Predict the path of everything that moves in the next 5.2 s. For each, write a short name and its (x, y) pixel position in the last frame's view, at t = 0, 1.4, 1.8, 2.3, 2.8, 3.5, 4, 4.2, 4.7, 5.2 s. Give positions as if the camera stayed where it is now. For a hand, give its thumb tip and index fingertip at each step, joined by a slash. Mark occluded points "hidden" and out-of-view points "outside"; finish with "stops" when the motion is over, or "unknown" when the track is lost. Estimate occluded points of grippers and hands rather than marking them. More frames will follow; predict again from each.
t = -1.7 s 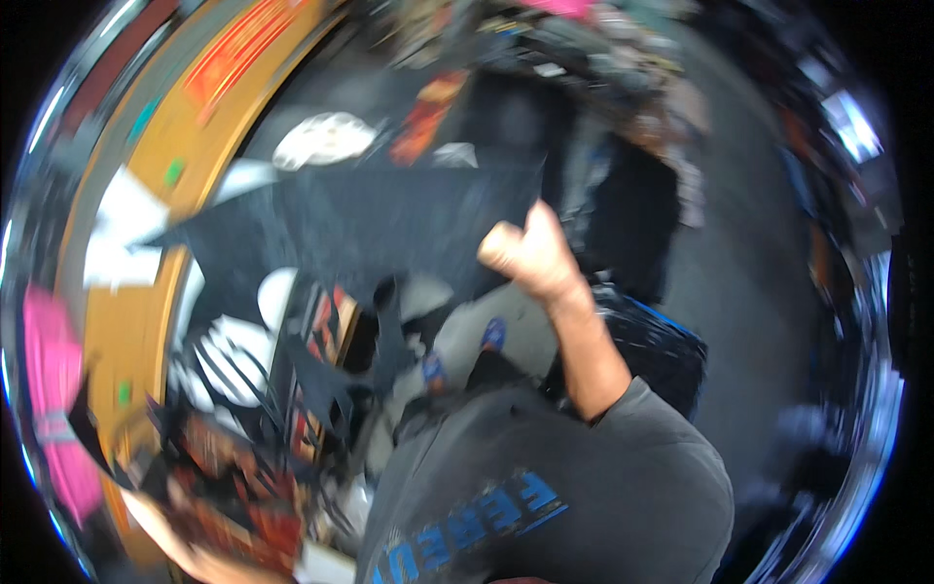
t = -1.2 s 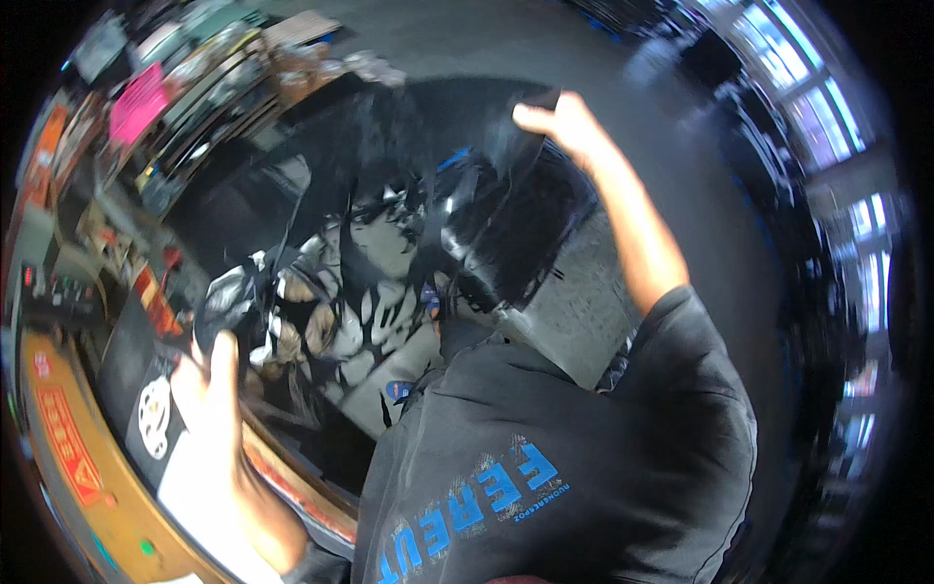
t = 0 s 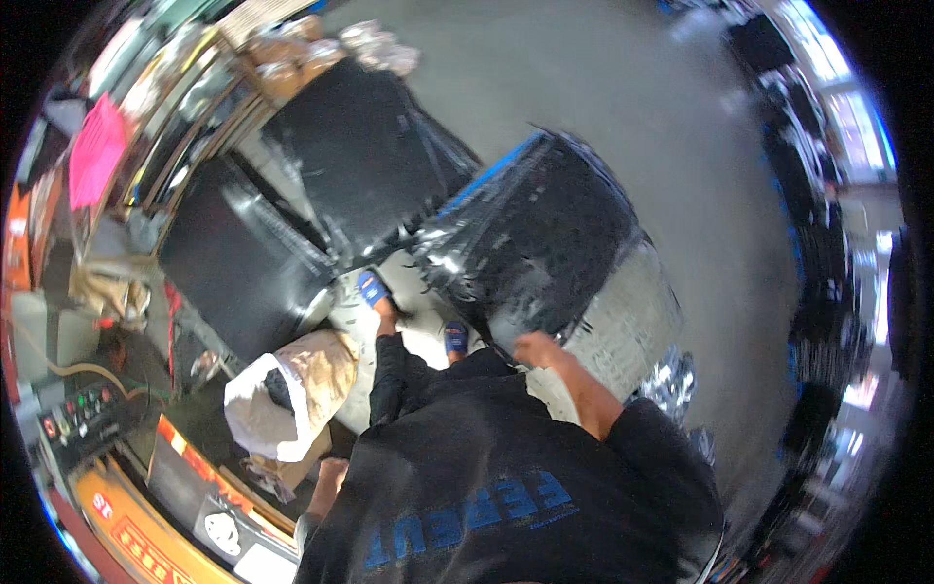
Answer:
glossy black rubber sheet: (241, 263) (256, 283) (212, 280) (176, 328) (248, 332) (296, 539) outside outside (343, 580) (342, 568)
left hand: (349, 447)/(348, 449) (340, 337)/(340, 336) (342, 334)/(345, 334) (242, 376)/(242, 364) (324, 398)/(333, 378) (406, 551)/(416, 539) outside outside outside outside/(442, 583)
right hand: (515, 353)/(515, 348) (315, 274)/(330, 268) (229, 291)/(235, 291) (160, 214)/(166, 204) (131, 142)/(143, 179) outside outside outside (333, 579)/(317, 580) (355, 583)/outside

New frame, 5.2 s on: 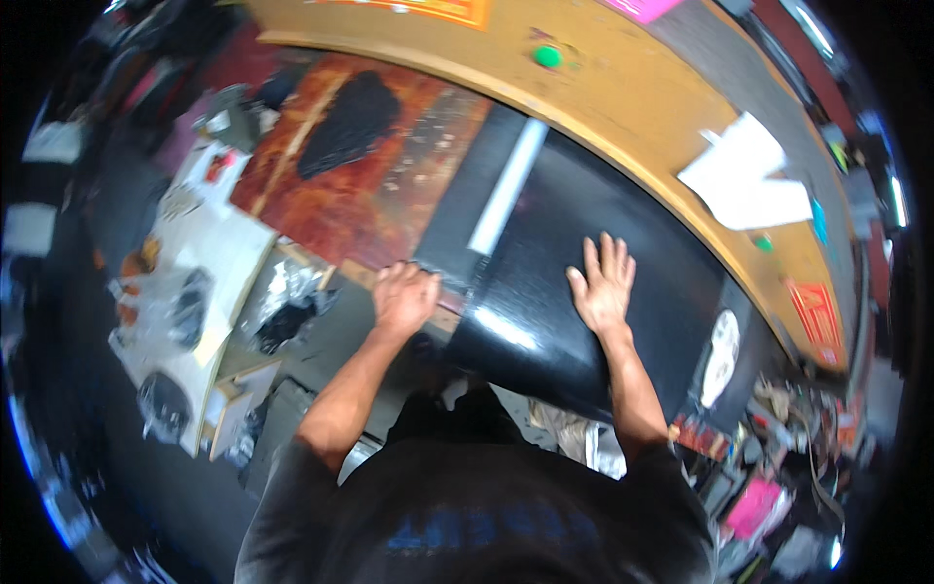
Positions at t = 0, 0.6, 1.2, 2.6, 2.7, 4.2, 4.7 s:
glossy black rubber sheet: (584, 277) (586, 283) (605, 258) (622, 249) stops
white sole-shaped cutting die: (719, 356) (719, 356) (719, 356) (718, 477) (712, 469) (735, 379) (674, 390)
left hand: (434, 280)/(422, 290) (431, 290)/(419, 300) (558, 266)/(564, 231) unknown
right hand: (572, 270)/(589, 241) (571, 271)/(593, 241) (615, 240)/(630, 225) (724, 497)/(737, 462) (722, 487)/(731, 454) (705, 416)/(733, 386) (639, 424)/(663, 390)

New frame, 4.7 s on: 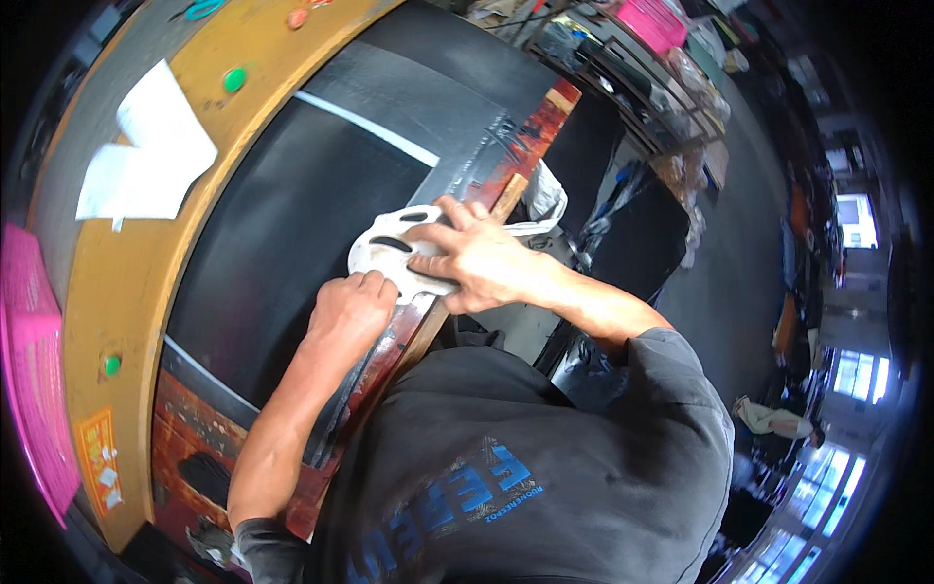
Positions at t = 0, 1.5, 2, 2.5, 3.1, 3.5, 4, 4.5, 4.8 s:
white sole-shaped cutting die: (416, 254) (518, 108) (360, 189) (257, 315) (234, 353) (241, 362) (239, 363) (232, 353) (236, 354)
left hand: (379, 301)/(381, 297) (337, 298)/(317, 275) (343, 291)/(323, 267) (301, 392)/(280, 389) (306, 393)/(279, 393) (305, 390)/(273, 394) (303, 398)/(273, 398) (329, 424)/(329, 430) (331, 430)/(332, 437)
right hand: (454, 294)/(417, 263) (558, 116)/(502, 88) (366, 214)/(352, 183) (300, 323)/(274, 292) (248, 361)/(223, 321) (254, 370)/(228, 331) (252, 374)/(231, 329) (265, 372)/(241, 323) (271, 372)/(250, 330)

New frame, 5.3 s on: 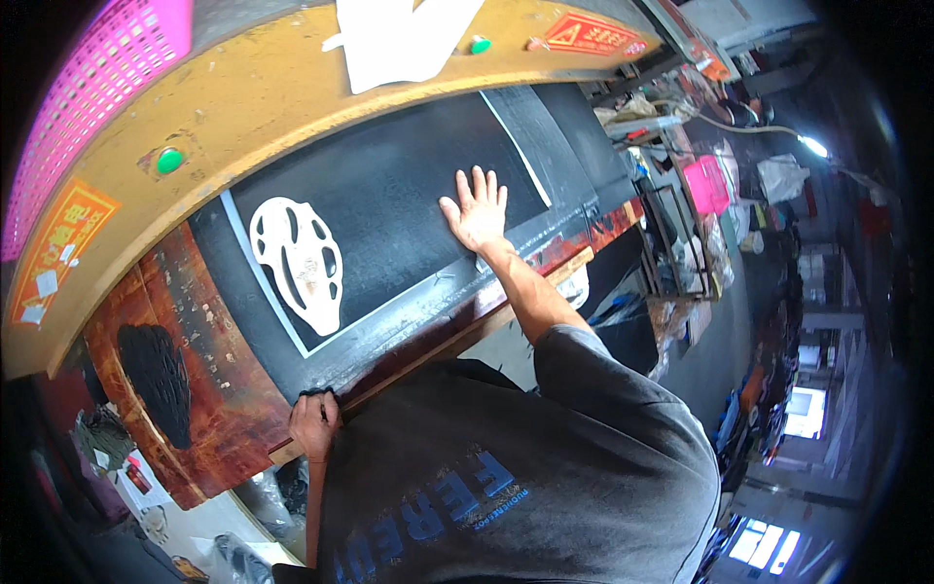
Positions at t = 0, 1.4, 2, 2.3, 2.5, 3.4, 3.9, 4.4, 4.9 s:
glossy black rubber sheet: (387, 204) (387, 204) (387, 204) (387, 204) (387, 204) (387, 208) (320, 193) (304, 64) (341, 129)
white sole-shaped cutting die: (298, 263) (298, 263) (298, 263) (298, 263) (298, 263) (298, 263) (267, 275) (253, 269) (240, 263)
white plastic cutting board: (258, 277) (258, 277) (258, 277) (258, 277) (258, 277) (419, 300) (334, 298) (300, 70) (331, 181)
left hand: (325, 395)/(323, 401) (283, 337)/(264, 324) (294, 344)/(276, 328) (284, 347)/(267, 334) (283, 347)/(264, 338) (257, 339)/(276, 351) (214, 334)/(227, 339) (165, 306)/(185, 349) (185, 306)/(209, 341)
right hand: (441, 202)/(461, 172) (521, 241)/(535, 228) (438, 313)/(443, 277) (450, 341)/(440, 322) (459, 302)/(451, 274) (536, 179)/(540, 190) (549, 205)/(553, 219) (518, 300)/(531, 277) (408, 247)/(408, 229)

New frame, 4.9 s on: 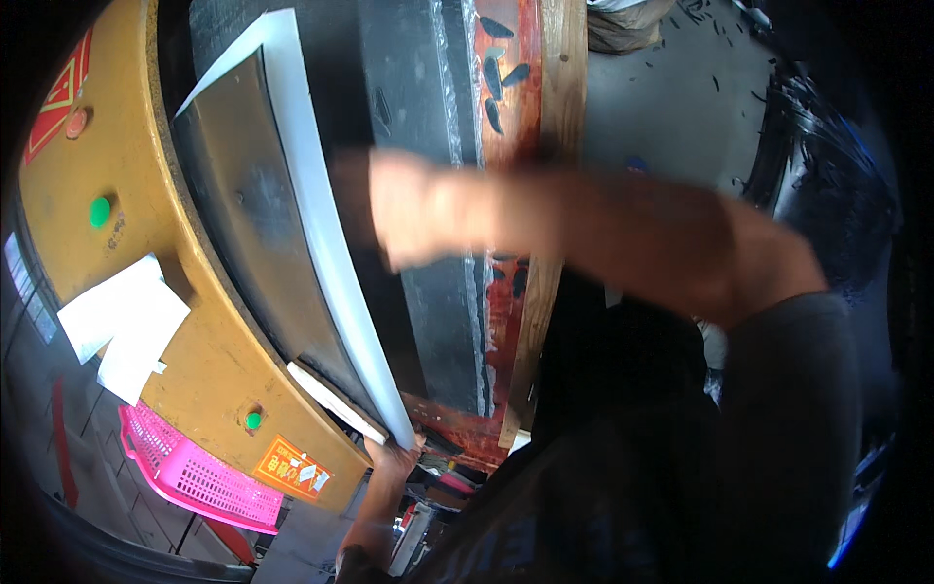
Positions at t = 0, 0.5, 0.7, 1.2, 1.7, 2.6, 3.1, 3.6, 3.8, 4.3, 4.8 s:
glossy black rubber sheet: (263, 234) (233, 322) (214, 336) (194, 328) (168, 320) (222, 330) (331, 218) (331, 218) (332, 215) (353, 202) (382, 218)
white sole-shaped cutting die: (336, 401) (346, 432) hidden hidden hidden hidden (357, 372) (357, 372) (357, 372) (367, 358) (393, 359)
white plastic cutting board: (321, 234) (247, 299) (233, 318) (218, 297) (211, 274) (239, 282) (428, 222) (428, 222) (450, 241) (478, 238) (521, 240)
left hand: (362, 414)/(396, 409) (354, 425)/(384, 432) (350, 430)/(377, 445) (348, 428)/(376, 440) (352, 437)/(380, 445) (361, 426)/(388, 436) (341, 498)/(356, 494) (465, 439)/(463, 423) (420, 394)/(421, 383) (399, 375)/(419, 369) (426, 386)/(440, 381)
right hand: (381, 244)/(369, 216) (361, 293)/(340, 276) (382, 208)/(355, 182) (445, 111)/(421, 84) (508, 55)/(488, 37) outside outside outside outside (326, 11)/outside outside

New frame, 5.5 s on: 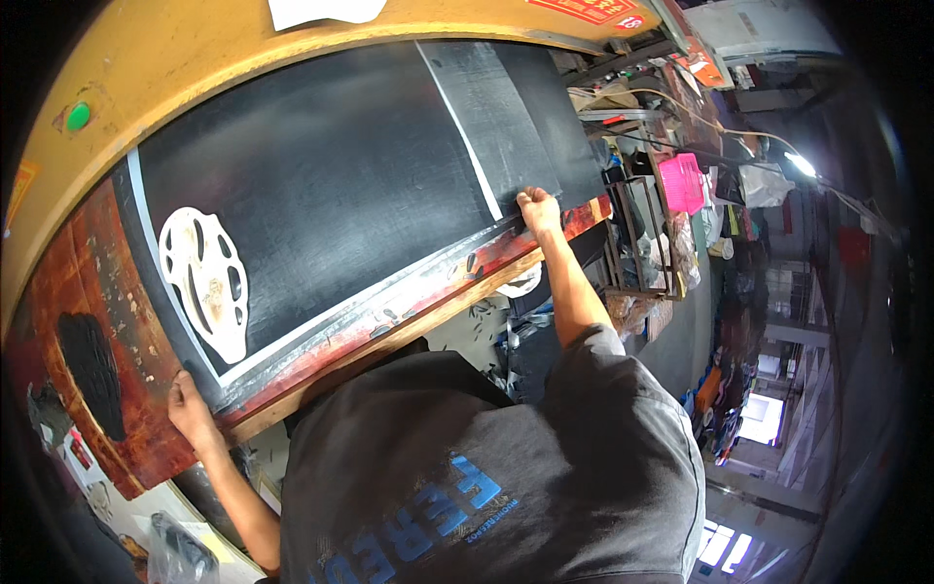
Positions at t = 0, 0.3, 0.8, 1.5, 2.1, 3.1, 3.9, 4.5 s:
glossy black rubber sheet: (321, 197) (313, 199) (317, 209) (313, 215) (314, 209) (314, 193) (315, 204) (315, 204)
white sole-shaped cutting die: (206, 282) (203, 284) (198, 290) (187, 290) (197, 285) (197, 278) stops
white plastic cutting board: (350, 307) (349, 307) (346, 314) (342, 321) (343, 317) (331, 312) stops
dark gray textured mat: (379, 304) (378, 306) (377, 308) (375, 316) (353, 326) (360, 309) stops
left hand: (183, 372)/(182, 370) (176, 365)/(179, 374) (175, 360)/(176, 385) (167, 361)/(166, 383) (233, 396)/(229, 396) (181, 335)/(173, 328) (268, 387)/(250, 379) (309, 351)/(300, 334)
right hand: (517, 193)/(521, 191) (531, 165)/(550, 163) (537, 148)/(553, 160) (543, 165)/(553, 173) (470, 275)/(484, 263) (477, 186)/(478, 188) (518, 150)/(516, 146) (391, 305)/(381, 295)

